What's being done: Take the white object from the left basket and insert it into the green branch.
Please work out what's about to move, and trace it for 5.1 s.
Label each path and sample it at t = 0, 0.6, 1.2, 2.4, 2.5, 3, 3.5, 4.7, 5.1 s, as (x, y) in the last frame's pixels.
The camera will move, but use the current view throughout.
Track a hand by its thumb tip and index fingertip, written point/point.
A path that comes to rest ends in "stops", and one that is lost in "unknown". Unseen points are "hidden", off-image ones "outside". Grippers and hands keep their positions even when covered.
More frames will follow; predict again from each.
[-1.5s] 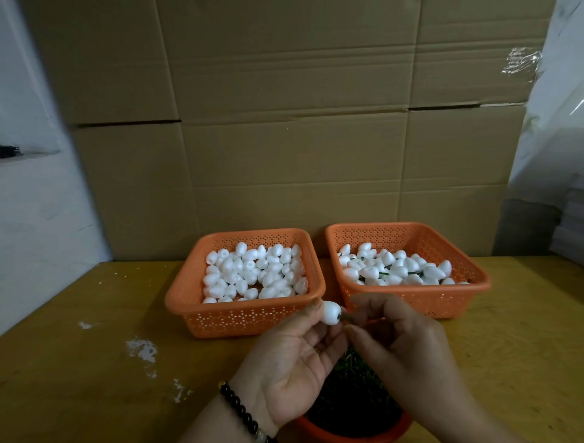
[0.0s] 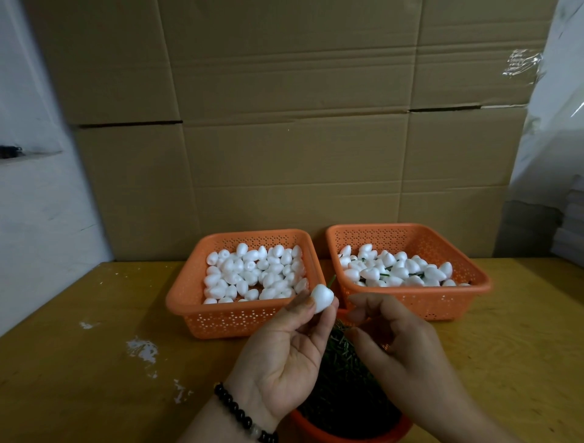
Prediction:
white foam bud: (321, 298) (332, 309) (385, 274) hidden hidden hidden hidden hidden hidden
white foam bud: hidden hidden hidden hidden hidden hidden (288, 262) (319, 304) (332, 314)
short green stem: hidden hidden hidden hidden hidden hidden hidden (340, 324) (355, 318)
left hand: (324, 304)/(328, 286) (332, 325)/(321, 287) (335, 316)/(324, 286) (278, 297)/(277, 281) (278, 293)/(281, 277) (272, 281)/(278, 274) (291, 263)/(295, 250) (318, 300)/(334, 296) (333, 320)/(348, 305)
right hand: (351, 336)/(347, 305) (348, 337)/(350, 291) (382, 284)/(384, 270) (332, 408)/(322, 354) (332, 401)/(323, 358) (329, 386)/(326, 362) (331, 381)/(328, 367) (346, 330)/(347, 330) (361, 314)/(364, 317)

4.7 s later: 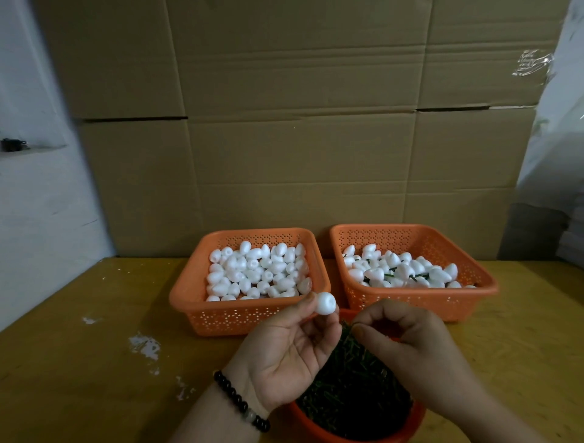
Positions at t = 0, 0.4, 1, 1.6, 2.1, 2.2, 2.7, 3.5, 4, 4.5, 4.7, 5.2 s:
white foam bud: (325, 303) (338, 314) (336, 317) (342, 314) (344, 317) (343, 317) (330, 300) (335, 303) (338, 306) stops
short green stem: (347, 324) (362, 319) (362, 320) (361, 323) (362, 322) (361, 322) (356, 305) (354, 310) stops
left hand: (324, 299)/(340, 296) (339, 321)/(355, 305) (346, 334)/(339, 301) (353, 325)/(354, 294) (351, 328)/(358, 284) (351, 328)/(358, 287) (337, 304)/(336, 285) (339, 309)/(341, 292) (344, 314)/(342, 295) (349, 318)/(346, 297) stops
right hand: (352, 331)/(354, 330) (367, 315)/(372, 318) (371, 314)/(374, 311) (368, 315)/(362, 307) (369, 312)/(361, 304) (370, 312)/(361, 305) (372, 319)/(362, 301) (360, 322)/(364, 322) (359, 323)/(363, 323) (358, 323)/(363, 322) (359, 324)/(363, 323) (360, 323)/(362, 317)

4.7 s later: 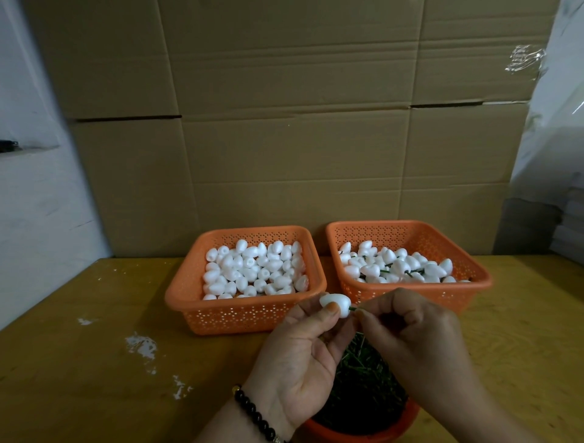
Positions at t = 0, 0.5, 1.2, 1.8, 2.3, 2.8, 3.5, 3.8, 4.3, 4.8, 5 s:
white foam bud: (336, 304) (335, 303) (328, 300) (329, 299) (348, 314) (403, 255) hidden hidden hidden hidden hidden
short green stem: (353, 309) (352, 307) (334, 286) (325, 276) (354, 298) hidden hidden hidden hidden hidden hidden
white foam bud: hidden hidden hidden hidden hidden hidden hidden hidden hidden (289, 255) (304, 273)
left hand: (345, 315)/(341, 294) (343, 311)/(341, 292) (329, 298)/(347, 299) (329, 301)/(354, 299) (360, 334)/(344, 314) (355, 324)/(342, 310) (280, 269)/(286, 259) (276, 294)/(280, 284) (277, 292)/(283, 288) (289, 261)/(287, 244) (307, 283)/(303, 268)
right hand: (354, 319)/(357, 318) (354, 318)/(356, 313) (346, 327)/(355, 300) (343, 332)/(348, 301) (335, 336)/(351, 312) (400, 263)/(399, 247) (344, 389)/(334, 331) (336, 413)/(317, 345) (333, 382)/(323, 354) (333, 351)/(320, 322) (338, 348)/(328, 327)

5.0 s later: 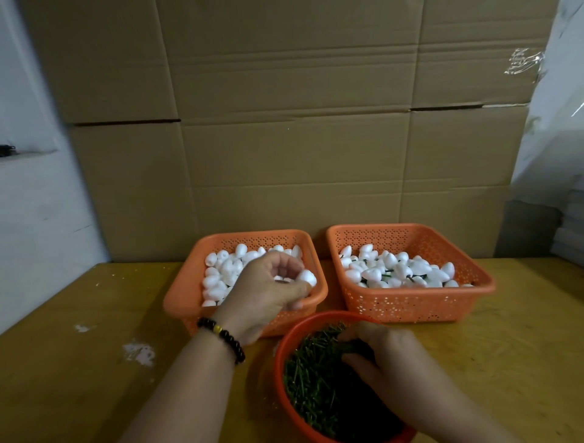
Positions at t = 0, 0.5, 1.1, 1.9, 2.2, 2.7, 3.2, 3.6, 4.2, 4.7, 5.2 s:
white foam bud: (306, 279) (316, 315) (310, 294) (324, 299) (328, 294) (309, 281) (328, 297) (337, 303) (343, 307) stops
short green stem: hidden hidden hidden hidden hidden (345, 326) (351, 304) (351, 306) (354, 309) stops
left hand: (309, 289)/(305, 274) (319, 321)/(322, 304) (311, 308)/(319, 281) (334, 318)/(330, 283) (329, 302)/(337, 271) (304, 276)/(324, 267) (327, 289)/(345, 292) (336, 294)/(351, 293) (343, 300)/(352, 298) (345, 302)/(353, 301) (346, 303)/(354, 304)
right hand: (340, 355)/(330, 333) (339, 340)/(327, 341) (340, 347)/(323, 323) (337, 355)/(328, 349) (339, 349)/(327, 343) (343, 336)/(347, 344) (363, 311)/(366, 313) (363, 315)/(369, 319) (361, 316)/(365, 321) (359, 316)/(362, 319) (359, 318)/(360, 319)

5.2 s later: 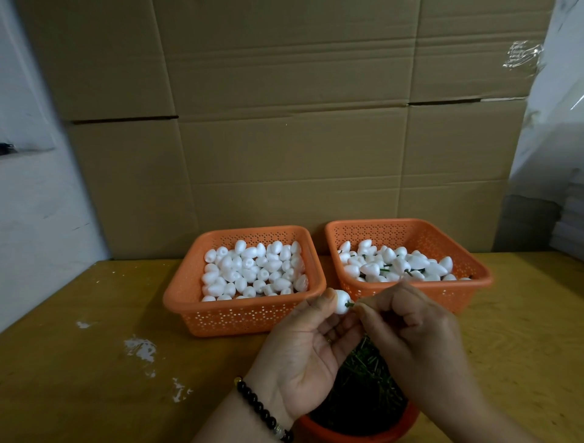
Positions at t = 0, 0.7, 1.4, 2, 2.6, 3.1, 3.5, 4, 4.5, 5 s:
white foam bud: (341, 301) (341, 303) (341, 303) (332, 293) (331, 291) (339, 291) (354, 295) (410, 262) hidden hidden
short green stem: (351, 305) (351, 306) (351, 305) (342, 292) (339, 289) (345, 276) (349, 276) hidden hidden hidden
left hand: (343, 296)/(351, 297) (343, 298)/(353, 299) (343, 298)/(352, 297) (330, 290)/(345, 288) (329, 295)/(344, 284) (340, 304)/(351, 286) (348, 306)/(371, 296) (343, 310)/(343, 301) (348, 318)/(348, 306) (289, 245)/(290, 238)
right hand: (356, 311)/(357, 312) (353, 310)/(355, 311) (356, 308)/(355, 306) (345, 320)/(354, 285) (351, 325)/(357, 281) (342, 321)/(352, 281) (352, 315)/(350, 291) (410, 265)/(413, 254) (417, 253)/(422, 244) (326, 408)/(317, 333)

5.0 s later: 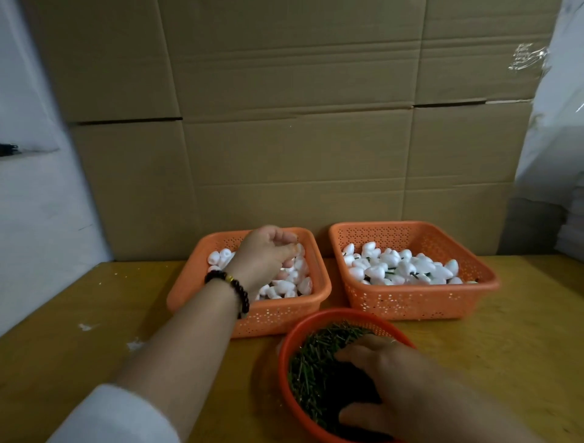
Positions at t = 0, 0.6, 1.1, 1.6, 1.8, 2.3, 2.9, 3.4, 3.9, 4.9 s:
white foam bud: hidden hidden (294, 272) (318, 271) (325, 285) (315, 281) (318, 287) (320, 294) (326, 293) (337, 299)
short green stem: hidden hidden hidden hidden hidden hidden hidden hidden (344, 331) (364, 306)
left hand: (294, 247)/(295, 240) (292, 289)/(288, 279) (296, 271)/(300, 263) (319, 280)/(332, 262) (325, 290)/(345, 279) (314, 274)/(338, 278) (323, 299)/(332, 272) (343, 313)/(327, 288) (329, 297)/(333, 282) (341, 311)/(348, 284)
right hand: (334, 414)/(323, 337) (336, 388)/(320, 352) (324, 378)/(323, 348) (328, 369)/(324, 344) (329, 373)/(325, 347) (336, 380)/(332, 352) (342, 376)/(327, 352) (358, 351)/(341, 346) (347, 349)/(336, 328) (367, 319)/(368, 302)

